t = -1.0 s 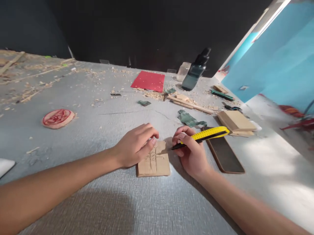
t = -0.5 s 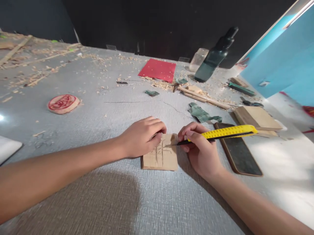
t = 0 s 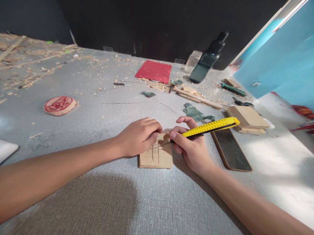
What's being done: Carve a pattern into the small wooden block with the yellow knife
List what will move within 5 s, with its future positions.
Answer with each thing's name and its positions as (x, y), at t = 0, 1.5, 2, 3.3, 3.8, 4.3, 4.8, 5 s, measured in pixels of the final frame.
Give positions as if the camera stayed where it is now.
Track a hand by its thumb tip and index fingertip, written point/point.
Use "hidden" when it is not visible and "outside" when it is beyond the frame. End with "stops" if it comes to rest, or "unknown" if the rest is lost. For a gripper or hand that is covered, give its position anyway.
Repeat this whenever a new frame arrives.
left hand: (158, 134)/(160, 136) (157, 134)/(160, 136) (157, 134)/(160, 136) (157, 134)/(160, 136) (157, 134)/(159, 137) (159, 137)/(163, 131) (163, 156)/(160, 156) (160, 153)/(163, 155)
right hand: (170, 132)/(180, 123) (177, 126)/(188, 127) (180, 125)/(188, 126) (177, 127)/(182, 132) (177, 128)/(182, 134) (179, 125)/(182, 133) stops

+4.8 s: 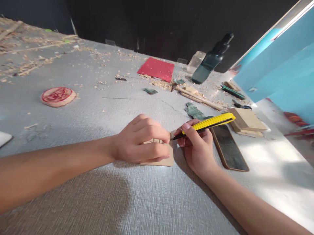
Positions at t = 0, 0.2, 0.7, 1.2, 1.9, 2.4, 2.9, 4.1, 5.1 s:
left hand: (166, 152)/(164, 152) (163, 149)/(167, 152) (164, 145)/(166, 148) (163, 137)/(172, 137) (166, 144)/(175, 143) (165, 147)/(177, 134) (160, 128)/(172, 125) (158, 131)/(164, 134) (158, 131)/(164, 135)
right hand: (182, 122)/(185, 131) (182, 122)/(185, 131) (183, 123)/(186, 131) (182, 123)/(186, 130) (183, 123)/(185, 131) (184, 123)/(186, 130) (183, 124)/(186, 130) (180, 126)/(185, 130) (184, 123)/(190, 120)

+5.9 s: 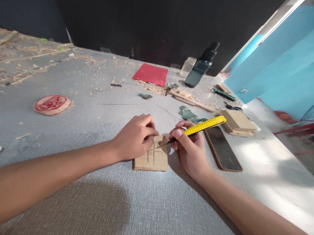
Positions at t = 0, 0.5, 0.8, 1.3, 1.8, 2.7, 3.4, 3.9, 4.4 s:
left hand: (153, 135)/(159, 138) (152, 135)/(159, 138) (152, 133)/(164, 130) (159, 146)/(159, 146) (159, 146)/(156, 147) stops
right hand: (175, 130)/(179, 128) (190, 125)/(179, 128) (189, 124)/(178, 128) (185, 124)/(177, 129) (184, 124)/(177, 129) (186, 125)/(179, 130) (183, 126)/(177, 130) stops

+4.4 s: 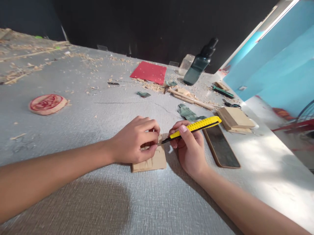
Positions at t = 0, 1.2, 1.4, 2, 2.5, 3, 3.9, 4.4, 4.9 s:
left hand: (156, 145)/(153, 146) (149, 137)/(157, 140) (149, 137)/(157, 140) (149, 137)/(158, 139) (148, 137)/(157, 140) (148, 137)/(158, 140) (158, 145)/(157, 144) (158, 144)/(156, 145) (155, 140)/(155, 141)
right hand: (179, 125)/(175, 129) (183, 121)/(183, 126) (182, 121)/(181, 125) (172, 126)/(175, 124) (174, 126)/(179, 125) (173, 126)/(178, 124) (172, 126)/(176, 125) (172, 126)/(176, 125) (181, 123)/(178, 126)

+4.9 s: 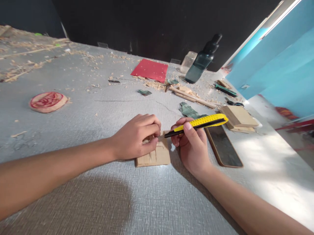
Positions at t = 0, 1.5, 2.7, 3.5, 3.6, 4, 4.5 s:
yellow and black utility knife: (193, 125) (203, 138) (202, 141) (206, 146) (209, 149) (211, 154) (214, 158)
left hand: (156, 139)/(157, 140) (153, 127)/(157, 128) (151, 129)/(157, 132) (151, 130)/(157, 133) stops
right hand: (184, 122)/(180, 124) (169, 133)/(168, 133) (169, 135)/(168, 136) (169, 139)/(168, 141) (169, 142)/(167, 144) (169, 143)/(166, 144) (168, 146)/(166, 146)

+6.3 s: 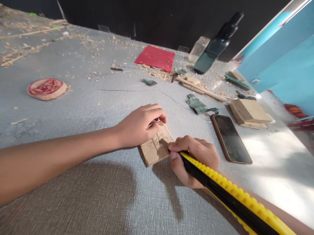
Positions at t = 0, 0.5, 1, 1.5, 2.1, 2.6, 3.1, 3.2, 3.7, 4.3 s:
yellow and black utility knife: (223, 193) (219, 185) (220, 188) (222, 192) (231, 196) (228, 194) (227, 193) (226, 194) (227, 180) (214, 149)
left hand: (155, 123)/(164, 125) (155, 123)/(163, 125) (156, 123)/(163, 126) (155, 122)/(164, 125) (165, 143)/(186, 142) (159, 131)/(187, 125) (145, 113)/(160, 118) (143, 119)/(145, 130) (145, 125)/(143, 131) (144, 122)/(143, 126)
right hand: (172, 154)/(173, 155) (169, 148)/(168, 147) (170, 149)/(170, 148) (172, 153)/(173, 155) (173, 154)/(174, 156) (172, 155)/(172, 155) (171, 155)/(172, 156) (171, 155)/(172, 156) (174, 145)/(174, 144) (171, 130)/(177, 124)

